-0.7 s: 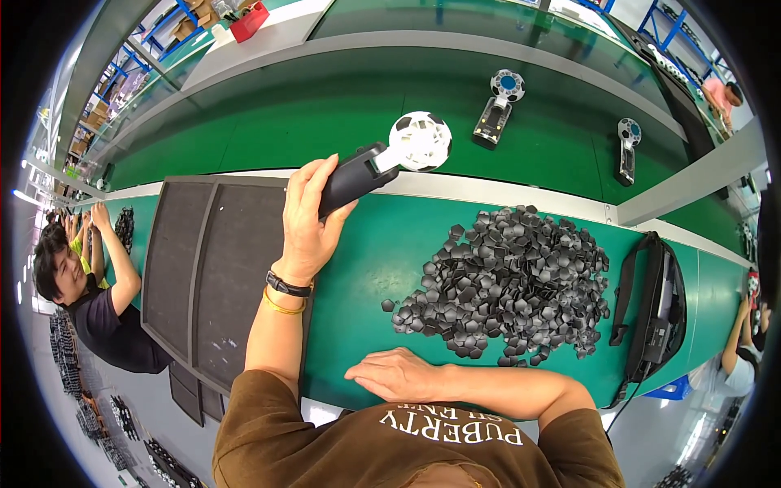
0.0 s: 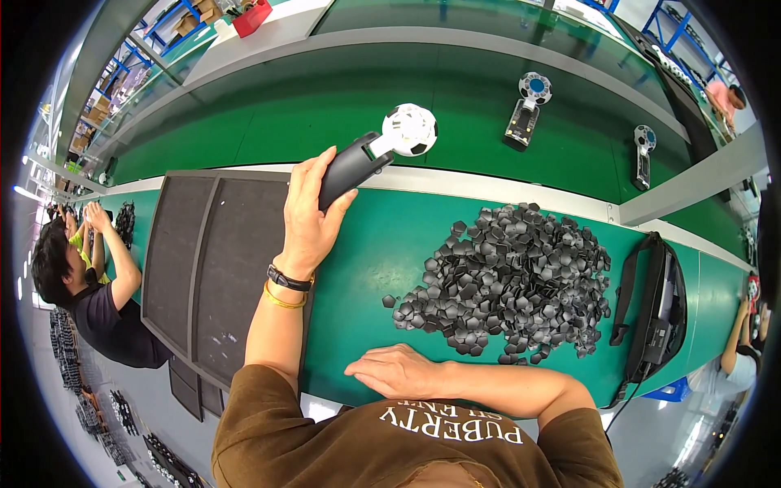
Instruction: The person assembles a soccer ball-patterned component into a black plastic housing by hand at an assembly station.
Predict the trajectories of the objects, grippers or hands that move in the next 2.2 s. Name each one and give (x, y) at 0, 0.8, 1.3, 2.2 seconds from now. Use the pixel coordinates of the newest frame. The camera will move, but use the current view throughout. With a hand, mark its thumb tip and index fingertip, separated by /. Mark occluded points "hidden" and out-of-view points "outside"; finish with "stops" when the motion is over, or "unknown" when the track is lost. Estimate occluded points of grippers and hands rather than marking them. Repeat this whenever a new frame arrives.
black handheld device with soccer ball-patterned head: (376, 150) (359, 65) (371, 91) (371, 91)
left hand: (351, 193)/(337, 150) (359, 93)/(339, 77) (366, 140)/(357, 107) (332, 192)/(334, 162)

